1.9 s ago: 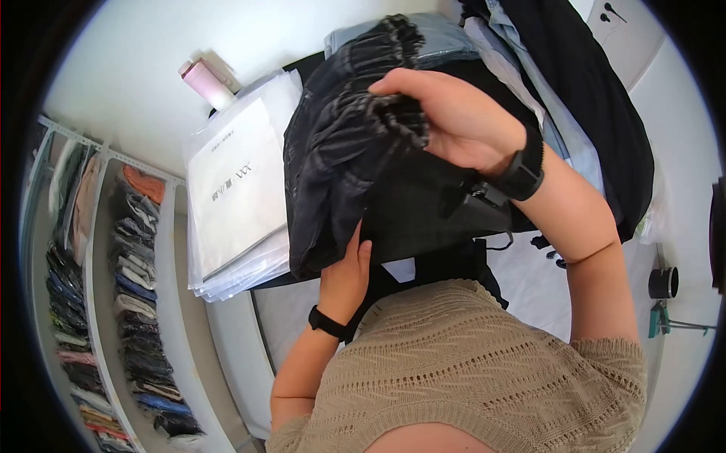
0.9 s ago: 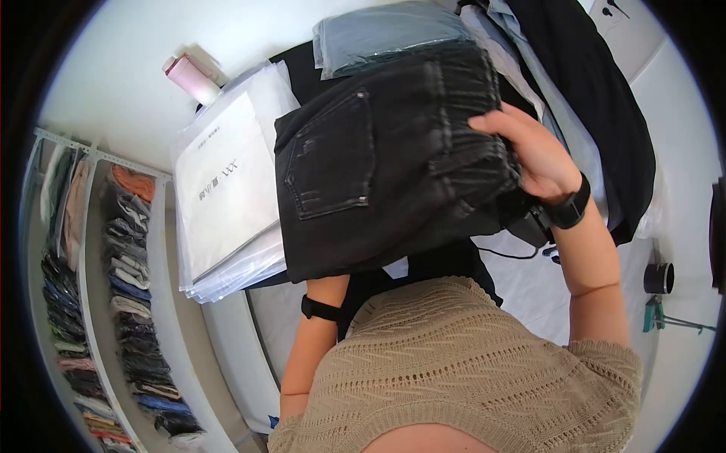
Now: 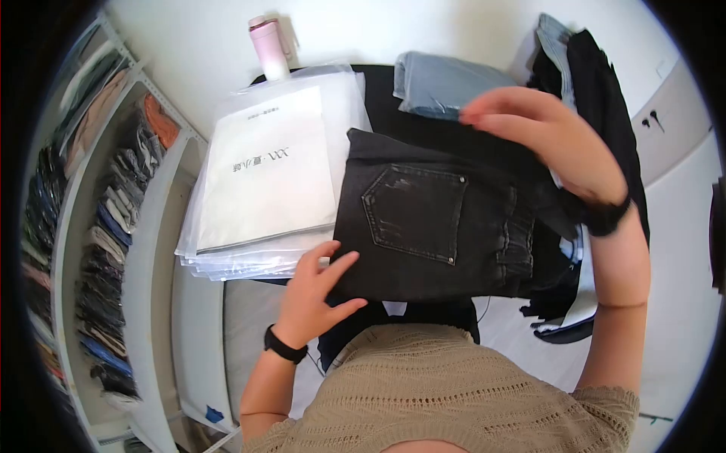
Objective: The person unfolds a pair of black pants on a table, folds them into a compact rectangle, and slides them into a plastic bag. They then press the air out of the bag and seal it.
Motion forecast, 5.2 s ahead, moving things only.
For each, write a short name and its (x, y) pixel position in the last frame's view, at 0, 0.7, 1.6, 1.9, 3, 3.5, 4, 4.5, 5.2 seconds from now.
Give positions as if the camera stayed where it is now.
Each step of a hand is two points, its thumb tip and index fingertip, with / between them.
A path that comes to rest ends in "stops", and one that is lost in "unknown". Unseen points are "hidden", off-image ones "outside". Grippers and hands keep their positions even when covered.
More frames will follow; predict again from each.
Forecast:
black denim pants: (431, 221) (414, 214) (430, 221) (426, 221) (477, 221) (480, 225) (485, 228) (477, 245) (481, 220)
left hand: (357, 301)/(350, 257) (357, 305)/(360, 291) (348, 291)/(349, 289) (347, 282)/(324, 254) (449, 299)/(470, 255) (443, 296)/(466, 273) (466, 296)/(478, 245) (462, 244)/(462, 241) (458, 237)/(430, 200)
right hand: (485, 126)/(471, 122) (362, 116)/(374, 120) (495, 203)/(492, 178) (489, 207)/(488, 195) (524, 273)/(521, 263) (533, 269)/(525, 258) (523, 291)/(525, 238) (538, 270)/(521, 244) (492, 202)/(462, 177)

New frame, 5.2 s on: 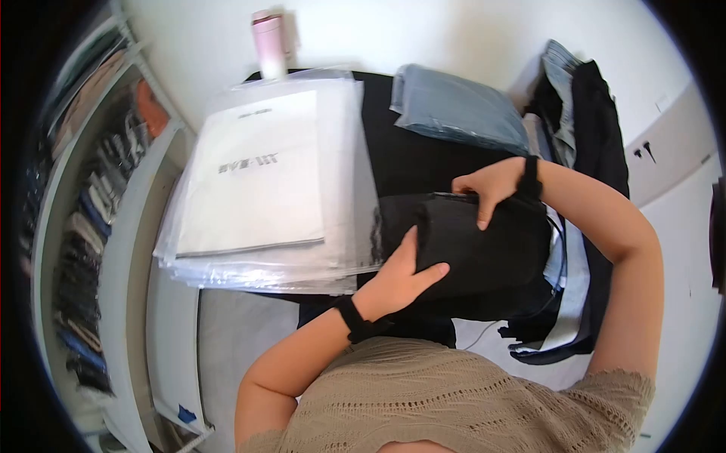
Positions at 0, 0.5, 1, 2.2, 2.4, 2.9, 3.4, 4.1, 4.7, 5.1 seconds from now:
black denim pants: (471, 249) (450, 279) (523, 268) (491, 275) (491, 274) (488, 275) (485, 276) (493, 273) stops
clear plastic bag: (272, 176) (272, 176) (272, 176) (272, 176) (272, 176) (272, 176) (272, 176) (272, 176) (292, 171) (306, 165)
left hand: (448, 267)/(422, 225) (428, 344)/(432, 281) (222, 264)/(221, 247) (246, 291)/(241, 274) (252, 324)/(248, 326) (343, 413)/(337, 398) (266, 300)/(261, 300) (240, 290)/(239, 271) (288, 257)/(294, 249) (316, 272)/(329, 230)
right hand: (483, 231)/(454, 202) (507, 301)/(498, 261) (565, 278)/(543, 264) (524, 288)/(504, 279) (524, 287)/(503, 280) unknown

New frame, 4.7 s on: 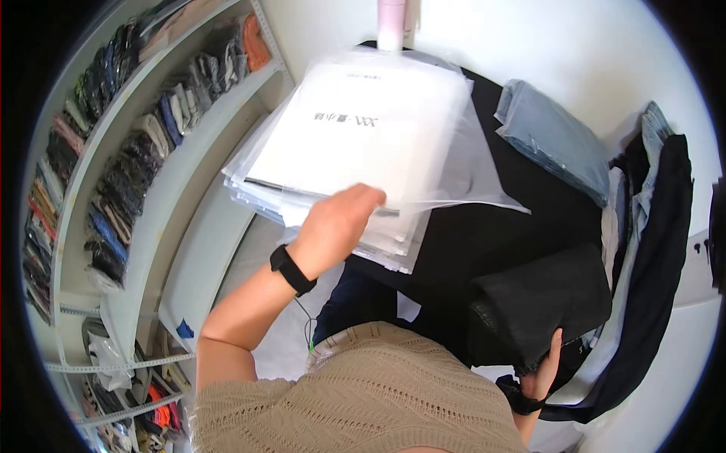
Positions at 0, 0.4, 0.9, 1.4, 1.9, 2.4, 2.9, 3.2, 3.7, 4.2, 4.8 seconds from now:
black denim pants: (539, 300) (538, 302) (546, 292) (482, 272) (485, 270) (577, 276) (558, 275) stops
clear plastic bag: (386, 142) (404, 141) (407, 142) (398, 128) (394, 121) (408, 135) (406, 127) (408, 130) (413, 128) (411, 124) (426, 139)
left hand: (363, 214)/(372, 209) (383, 240)/(412, 203) (400, 229)/(429, 198) (405, 212)/(433, 178) (413, 175)/(436, 128) (414, 207)/(431, 157) (408, 198)/(427, 144) (408, 194)/(430, 141) (403, 198)/(422, 149) (344, 135)/(317, 84) (390, 178)/(369, 115)
right hand: (562, 332)/(547, 317) (562, 329)/(551, 314) (567, 329)/(571, 299) (512, 305)/(515, 267) (516, 313)/(521, 271) (598, 290)/(603, 268) (631, 286)/(617, 281) (582, 307)/(582, 281) (463, 207)/(482, 170) (494, 235)/(497, 198) (449, 304)/(493, 263)

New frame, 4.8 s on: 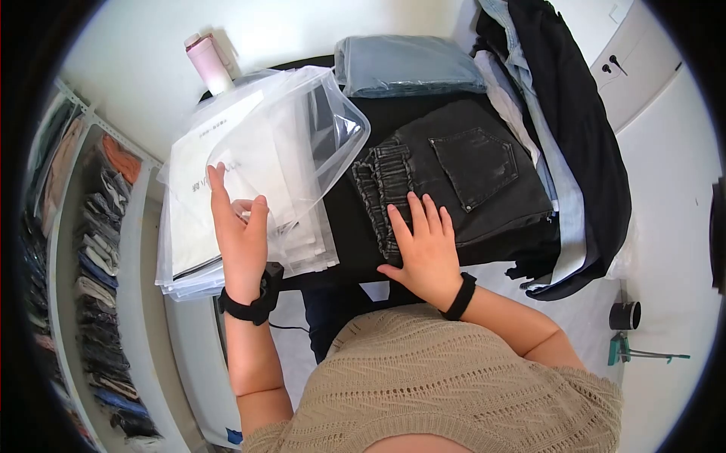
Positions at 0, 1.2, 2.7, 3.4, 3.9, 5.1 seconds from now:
black denim pants: (454, 181) (486, 248) (490, 210) (495, 217) (478, 221) (399, 195)
clear plastic bag: (278, 147) (320, 158) (320, 158) (320, 158) (317, 157) (261, 167)
left hand: (257, 201)/(211, 166) (412, 264)/(453, 229) (463, 196)/(437, 191) (466, 213)/(437, 197) (362, 245)/(355, 215) (278, 238)/(308, 160)
right hand: (387, 264)/(394, 207) (546, 324)/(530, 291) (576, 185)/(568, 161) (514, 214)/(500, 189) (524, 246)/(514, 210) (437, 210)/(435, 171)

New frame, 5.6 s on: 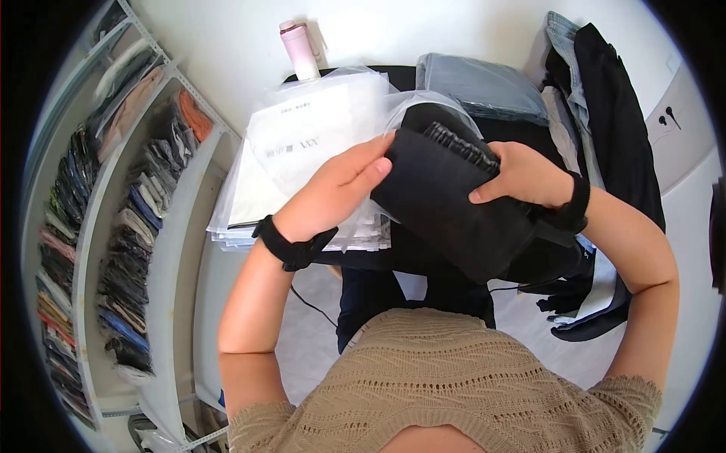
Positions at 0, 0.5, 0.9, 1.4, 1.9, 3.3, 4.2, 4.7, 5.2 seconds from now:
black denim pants: (448, 193) (462, 218) (426, 147) (513, 114) (540, 155) (432, 182) (439, 189) (445, 188) (450, 198)
clear plastic bag: (352, 142) (356, 129) (417, 129) (487, 112) (526, 149) (438, 195) (442, 209) (452, 210) (457, 198)
left hand: (384, 166)/(394, 133) (427, 162)/(469, 134) (507, 269)/(548, 247) (427, 263)/(445, 198) (451, 262)/(467, 223) (418, 312)/(420, 304) (428, 320)/(431, 321) (430, 339)/(432, 336) (527, 327)/(532, 288)
right hand: (478, 201)/(476, 171) (467, 200)/(475, 175) (467, 184)/(477, 159) (530, 157)/(528, 137) (571, 173)/(557, 165) (395, 250)/(376, 214) (472, 214)/(455, 212) (463, 213)/(461, 209) (460, 214)/(449, 214)

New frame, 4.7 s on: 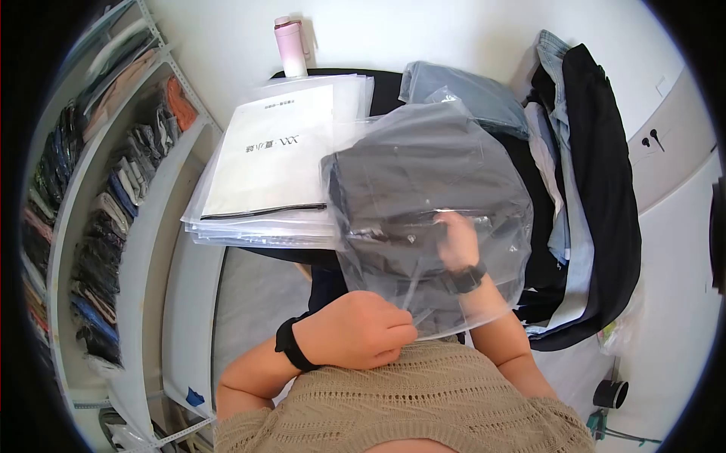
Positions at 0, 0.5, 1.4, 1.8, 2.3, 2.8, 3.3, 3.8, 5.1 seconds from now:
black denim pants: (420, 193) (417, 200) (405, 187) (421, 185) (444, 216) (446, 182) (443, 184) stops
clear plastic bag: (425, 215) (440, 205) (431, 202) (441, 211) (453, 224) (449, 224) (441, 229) (440, 234) (462, 261)
left hand: (398, 340)/(401, 336) (498, 331)/(503, 292) (493, 292)/(487, 284) (521, 328)/(517, 318) (443, 317)/(459, 279) (364, 330)/(349, 337) (355, 350)/(337, 356) (345, 336)/(333, 348) (374, 347)/(375, 337)
right hand: (437, 218)/(434, 214) (433, 219)/(422, 218) (421, 220)/(411, 215) (445, 202)/(436, 200) (483, 212)/(465, 213) (430, 194)/(416, 193) (424, 193)/(415, 193) (465, 230)/(454, 223) (417, 343)/(414, 335)

